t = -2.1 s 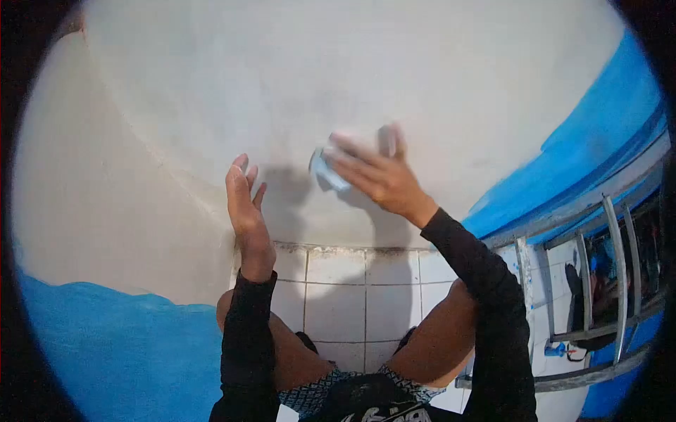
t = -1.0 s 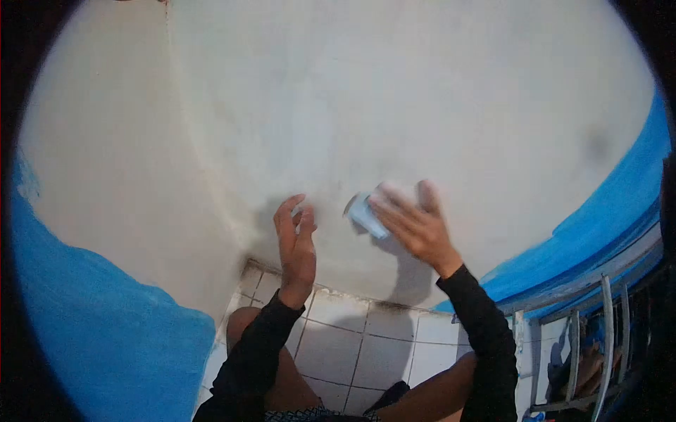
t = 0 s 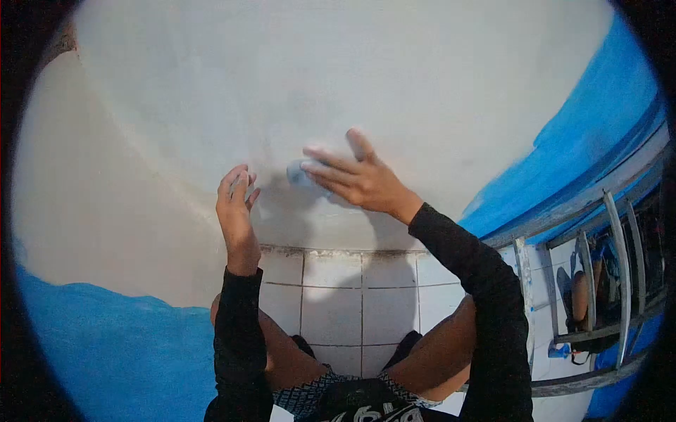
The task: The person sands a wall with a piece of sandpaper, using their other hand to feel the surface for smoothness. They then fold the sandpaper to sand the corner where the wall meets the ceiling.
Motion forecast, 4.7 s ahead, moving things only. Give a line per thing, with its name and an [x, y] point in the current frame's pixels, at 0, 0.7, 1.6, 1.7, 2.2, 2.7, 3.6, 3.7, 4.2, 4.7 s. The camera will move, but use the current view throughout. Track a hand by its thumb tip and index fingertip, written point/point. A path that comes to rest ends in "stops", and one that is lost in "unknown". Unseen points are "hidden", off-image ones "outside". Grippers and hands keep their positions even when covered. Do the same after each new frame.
light blue sandpaper: [307, 174] [318, 189] [321, 204] [312, 182] [316, 196] [323, 211] [311, 199] [311, 202] [323, 218] [322, 212]
left hand: [240, 175]/[245, 166] [245, 181]/[247, 166] [211, 174]/[230, 168] [210, 178]/[230, 170] [236, 177]/[244, 170] [240, 178]/[251, 169] [227, 197]/[248, 188] [228, 195]/[249, 185] [234, 199]/[254, 184] [234, 198]/[259, 182]
right hand: [333, 181]/[316, 170] [339, 195]/[320, 182] [336, 209]/[317, 194] [334, 195]/[313, 178] [337, 202]/[319, 190] [337, 215]/[319, 203] [334, 210]/[313, 196] [332, 212]/[312, 195] [339, 227]/[318, 212] [339, 220]/[321, 207]

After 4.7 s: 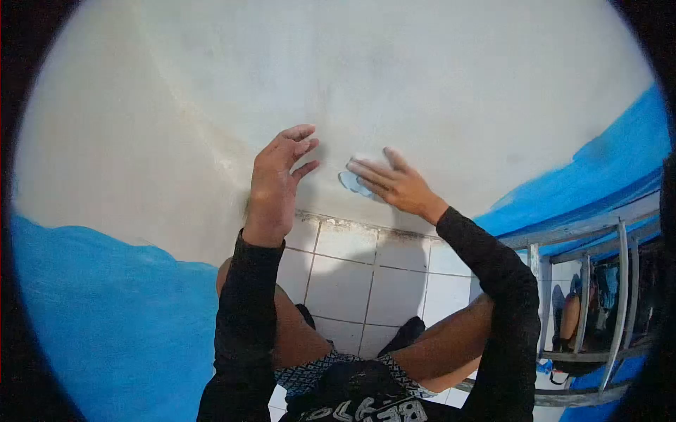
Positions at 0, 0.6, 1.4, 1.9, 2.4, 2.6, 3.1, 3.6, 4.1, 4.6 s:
light blue sandpaper: [359, 179] [368, 130] [376, 104] [375, 97] [356, 151] [359, 155] [363, 178] [364, 180] [368, 164] [334, 154]
left hand: [292, 142]/[314, 133] [301, 139]/[317, 129] [333, 145]/[332, 125] [330, 144]/[329, 125] [329, 149]/[310, 112] [329, 148]/[312, 116] [338, 154]/[323, 121] [347, 176]/[354, 153] [363, 172]/[364, 161] [340, 145]/[338, 129]
right hand: [375, 191]/[359, 175] [388, 150]/[376, 125] [398, 126]/[386, 100] [401, 111]/[382, 91] [381, 165]/[362, 142] [380, 169]/[369, 148] [378, 192]/[362, 173] [383, 190]/[367, 174] [384, 174]/[377, 156] [439, 135]/[442, 121]

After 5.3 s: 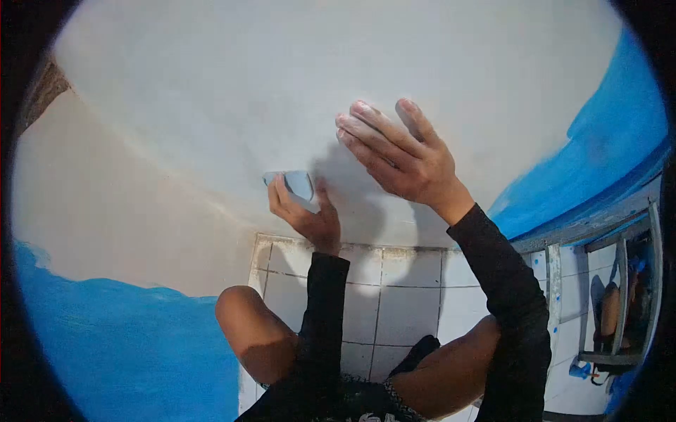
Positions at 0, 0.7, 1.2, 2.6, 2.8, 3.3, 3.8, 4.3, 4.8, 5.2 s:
light blue sandpaper: [289, 185] [312, 186] [313, 199] [314, 191] [328, 203] [316, 193] [318, 182] [326, 202] stops
left hand: [315, 182]/[280, 175] [331, 202]/[318, 182] [330, 208]/[315, 191] [333, 203]/[315, 184] [338, 216]/[326, 198] [332, 207]/[317, 185] [332, 200]/[320, 177] [335, 216]/[325, 197] stops

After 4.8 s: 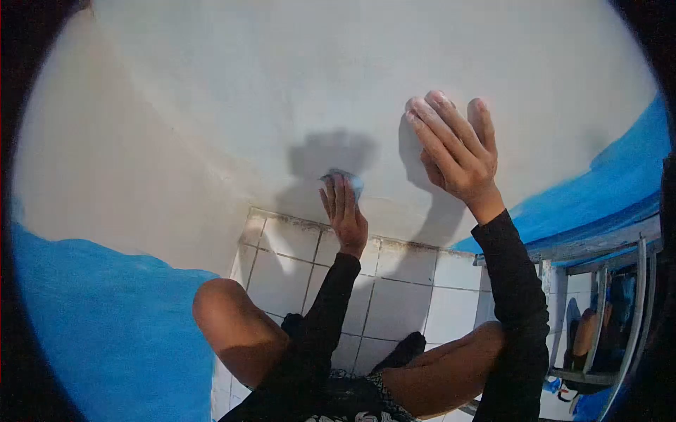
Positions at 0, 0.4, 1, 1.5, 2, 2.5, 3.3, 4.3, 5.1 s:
light blue sandpaper: [342, 186] [346, 186] [337, 168] [345, 195] [339, 187] [340, 188] [354, 180] [354, 164] [350, 167]
left hand: [354, 199]/[346, 177] [352, 197]/[349, 176] [354, 190]/[345, 166] [352, 209]/[350, 189] [351, 216]/[348, 201] [324, 199]/[333, 191] [278, 85]/[282, 47] [298, 99]/[301, 58] [305, 102]/[305, 61]
right hand: [422, 137]/[410, 121] [423, 138]/[408, 121] [420, 150]/[408, 121] [384, 177]/[365, 156] [360, 203]/[347, 192] [356, 202]/[341, 191] [366, 190]/[348, 175] [365, 179]/[347, 160] [356, 180]/[339, 162]

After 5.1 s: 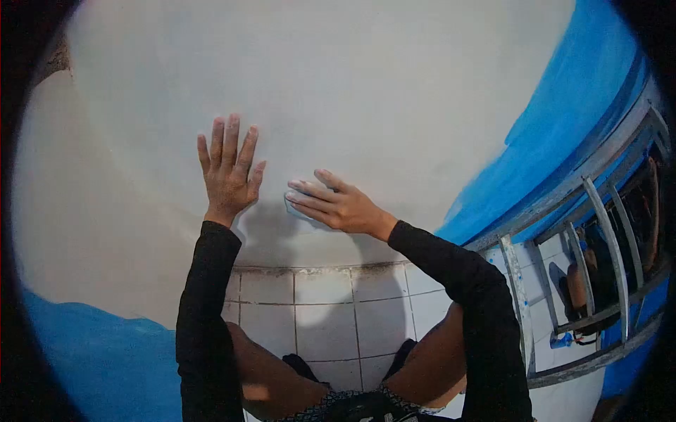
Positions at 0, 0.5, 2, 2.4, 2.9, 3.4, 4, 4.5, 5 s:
light blue sandpaper: [305, 206] [309, 219] [310, 225] [308, 219] [305, 212] [310, 228] [298, 198] [301, 208] [308, 229]
left hand: [261, 159]/[256, 126] [257, 163]/[254, 130] [260, 168]/[255, 136] [259, 166]/[252, 134] [259, 171]/[254, 139] [257, 175]/[251, 144] stops
right hand: [312, 216]/[296, 204] [316, 229]/[296, 220] [320, 236]/[299, 228] [319, 230]/[297, 215] [317, 225]/[297, 209] [318, 236]/[298, 225] [314, 211]/[293, 191] [315, 223]/[292, 209] [316, 240]/[296, 227]

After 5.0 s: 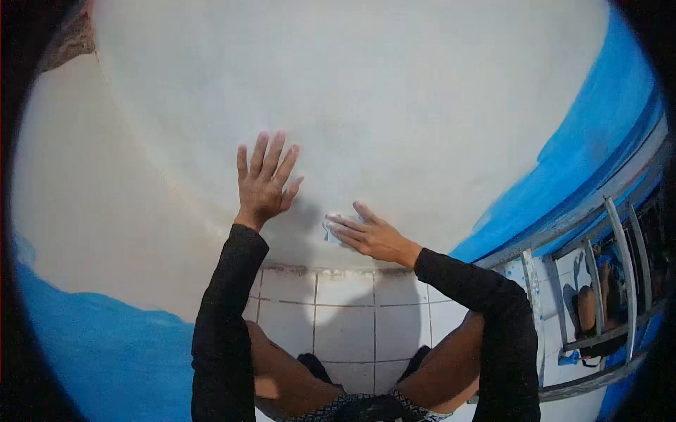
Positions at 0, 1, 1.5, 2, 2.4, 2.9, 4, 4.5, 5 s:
light blue sandpaper: [342, 231] [351, 179] [341, 183] [341, 219] [338, 214] [339, 204] [343, 225] stops
right hand: [349, 242]/[331, 228] [361, 194]/[344, 176] [356, 199]/[340, 183] [353, 227]/[333, 219] [347, 226]/[329, 210] [354, 217]/[335, 200] [353, 238]/[334, 223] stops

